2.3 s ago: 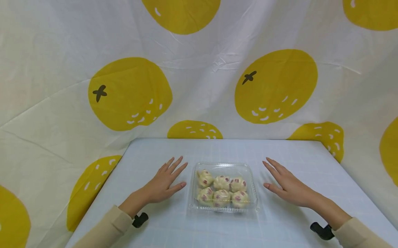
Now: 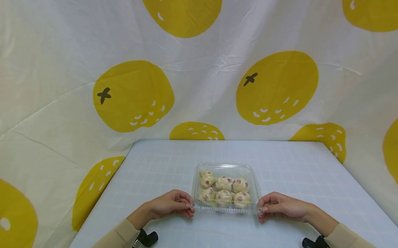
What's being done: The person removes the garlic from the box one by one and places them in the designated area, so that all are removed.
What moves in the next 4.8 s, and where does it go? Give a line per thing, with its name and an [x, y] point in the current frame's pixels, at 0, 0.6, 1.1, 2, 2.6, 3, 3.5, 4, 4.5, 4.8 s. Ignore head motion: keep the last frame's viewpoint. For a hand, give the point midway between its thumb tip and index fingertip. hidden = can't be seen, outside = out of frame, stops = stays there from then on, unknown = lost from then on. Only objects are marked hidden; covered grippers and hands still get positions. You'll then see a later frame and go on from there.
clear plastic clamshell box: [225, 189] [225, 188] [226, 188] [226, 188] [226, 188] [225, 188] [226, 189] [225, 187] [225, 182] [224, 180]

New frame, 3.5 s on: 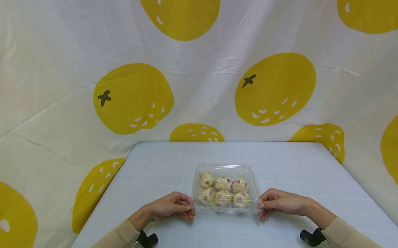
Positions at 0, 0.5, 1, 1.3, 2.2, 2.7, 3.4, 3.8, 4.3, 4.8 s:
clear plastic clamshell box: [225, 189] [224, 188] [224, 182] stops
garlic bulb with purple spots: [239, 186] [239, 186] [239, 186] [239, 186] [239, 186] [239, 186] [235, 184] [236, 177] [238, 170] [247, 164]
left hand: [192, 213] [192, 213] [192, 212] [192, 212] [191, 180] [194, 177] [197, 180] stops
right hand: [261, 213] [260, 212] [260, 212] [260, 210] [250, 182] [240, 185] [234, 187] [235, 180] [237, 173] [247, 164]

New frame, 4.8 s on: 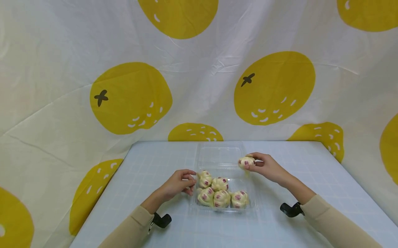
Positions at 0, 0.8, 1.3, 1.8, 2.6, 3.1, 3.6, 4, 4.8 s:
garlic bulb with purple spots: [246, 163] [260, 156] stops
right hand: [246, 163] [260, 154] [263, 153] [263, 153] [261, 155] [263, 156] [266, 156] [267, 157] [247, 172]

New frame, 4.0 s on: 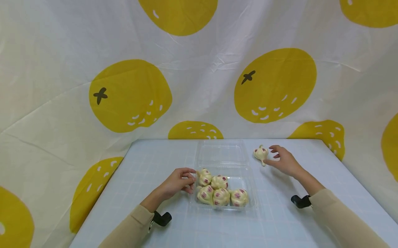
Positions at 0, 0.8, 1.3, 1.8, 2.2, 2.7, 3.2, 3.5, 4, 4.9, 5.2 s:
garlic bulb with purple spots: [220, 183] [220, 183] [220, 183] [220, 183] [220, 183] [220, 183] [223, 183] [224, 183] [223, 180] [226, 175] [229, 171]
right hand: [267, 155] [247, 170] [234, 181] [224, 183] [219, 184] [220, 185] [221, 186] [221, 187] [224, 184] [223, 176] [227, 173]

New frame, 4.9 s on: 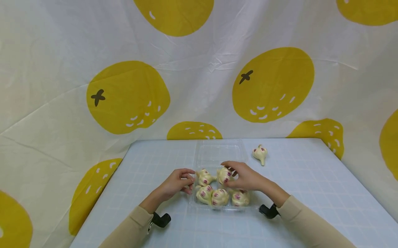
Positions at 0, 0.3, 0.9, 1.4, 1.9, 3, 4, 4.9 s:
garlic bulb with purple spots: [225, 176] [228, 171] [239, 164] [253, 159] [263, 158] [279, 151] [276, 151] [276, 151]
right hand: [222, 177] [226, 173] [239, 164] [252, 158] [263, 155] [280, 147] [279, 151] [285, 153]

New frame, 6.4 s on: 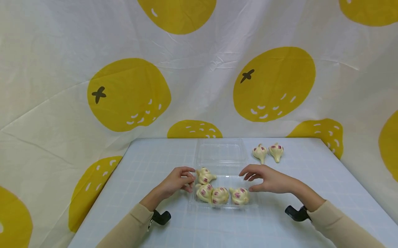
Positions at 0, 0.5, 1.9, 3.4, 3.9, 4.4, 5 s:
garlic bulb with purple spots: [240, 196] [237, 195] [233, 183] [233, 179] [236, 171] [247, 166] [265, 160]
right hand: [244, 185] [236, 195] [234, 186] [231, 181] [236, 173] [247, 165] [266, 158]

